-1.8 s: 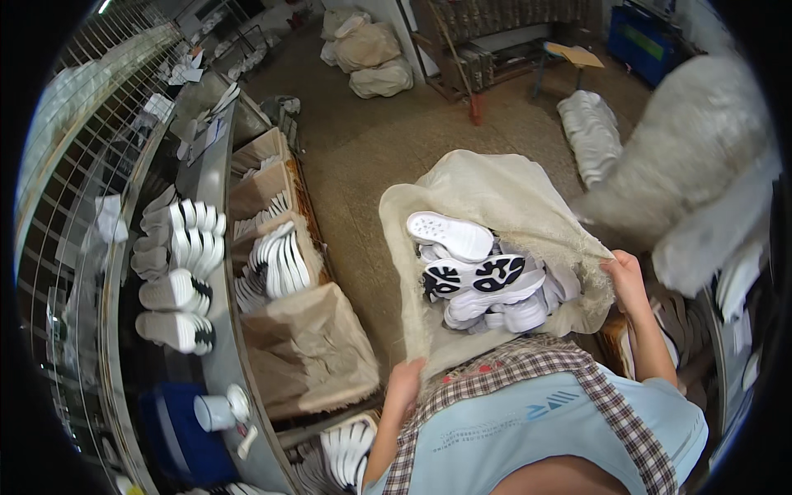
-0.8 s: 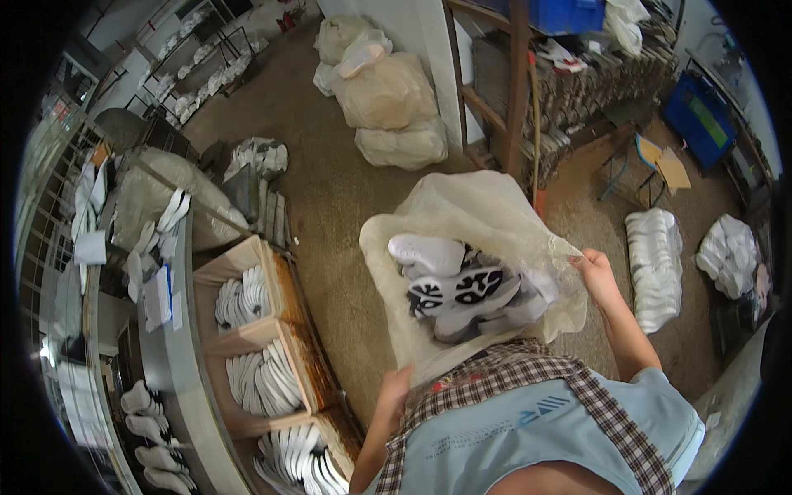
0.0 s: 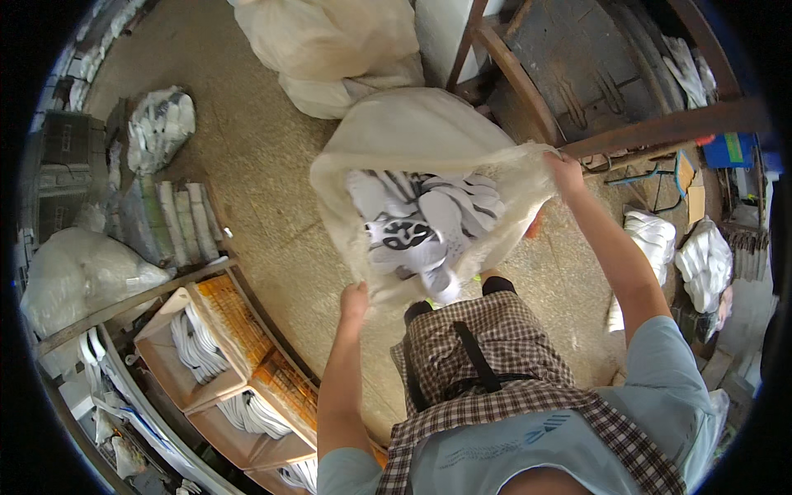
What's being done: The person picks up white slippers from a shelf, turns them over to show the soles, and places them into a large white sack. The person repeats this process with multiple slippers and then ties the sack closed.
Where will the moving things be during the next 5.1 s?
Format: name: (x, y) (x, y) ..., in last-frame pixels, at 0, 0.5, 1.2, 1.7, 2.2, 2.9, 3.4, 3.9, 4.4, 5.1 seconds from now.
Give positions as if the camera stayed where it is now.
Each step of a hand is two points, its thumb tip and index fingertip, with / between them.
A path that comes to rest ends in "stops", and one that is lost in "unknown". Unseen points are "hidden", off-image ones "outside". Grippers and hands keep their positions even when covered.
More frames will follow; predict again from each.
large white sack of slippers: (427, 186) (424, 177) (407, 162) (405, 172) (409, 166) (413, 177) (425, 171) (427, 172) (426, 168) (427, 176)
left hand: (360, 285)/(360, 291) (332, 207)/(320, 193) (459, 217)/(452, 206) (449, 239)/(455, 228) (444, 200)/(443, 186) (433, 211)/(435, 198) (441, 205)/(445, 217) (452, 208)/(448, 215) (441, 192)/(434, 189) (416, 200)/(416, 196)
right hand: (548, 156)/(545, 159) (513, 116)/(515, 121) (436, 210)/(427, 193) (441, 181)/(451, 179) (430, 214)/(421, 203) (439, 198)/(438, 202) (461, 217)/(454, 199) (461, 214)/(462, 219) (464, 196)/(462, 201) (488, 209)/(490, 206)

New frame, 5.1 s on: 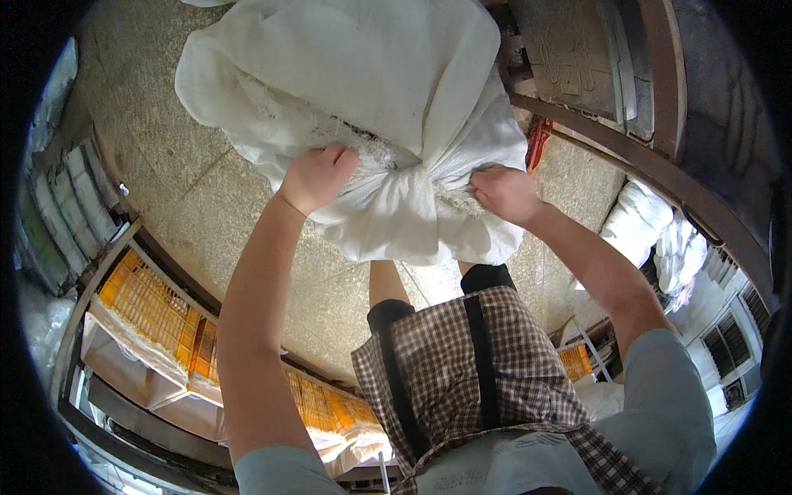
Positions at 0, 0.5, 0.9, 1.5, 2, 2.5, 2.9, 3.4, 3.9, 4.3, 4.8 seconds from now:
large white sack of slippers: (369, 118) (355, 107) (348, 112) (361, 111) (364, 109) (363, 120) (354, 129) (354, 130) (441, 75) stops
left hand: (344, 160)/(344, 155) (394, 179)/(376, 155) (382, 208)/(381, 188) (385, 172)/(369, 149) (385, 186)/(389, 171) (366, 188)/(359, 173) (418, 202)/(410, 208) (413, 222)/(412, 222) (280, 354)/(283, 352) (189, 339)/(194, 338) (52, 219)/(58, 212)
right hand: (479, 190)/(484, 185) (379, 159)/(369, 121) (393, 154)/(392, 156) (389, 154)/(393, 163) (396, 200)/(395, 142) (407, 190)/(408, 153) (366, 178)/(388, 169) (390, 142)/(404, 140) (599, 145)/(601, 149) (382, 270)/(389, 266) unknown

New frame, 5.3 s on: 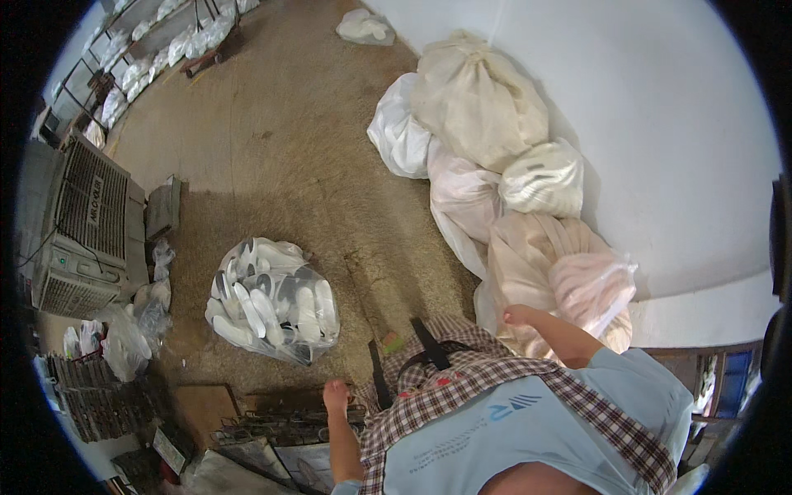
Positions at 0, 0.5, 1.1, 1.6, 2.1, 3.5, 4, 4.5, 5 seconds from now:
left hand: (338, 381)/(344, 385) (375, 372)/(376, 376) unknown
right hand: (506, 320)/(505, 319) (437, 186)/(439, 189) (406, 221)/(405, 221) (400, 147)/(404, 148) (262, 130)/(264, 132) (204, 81)/(207, 81) (142, 93)/(144, 93) (110, 130)/(112, 130) (63, 174)/(63, 174)

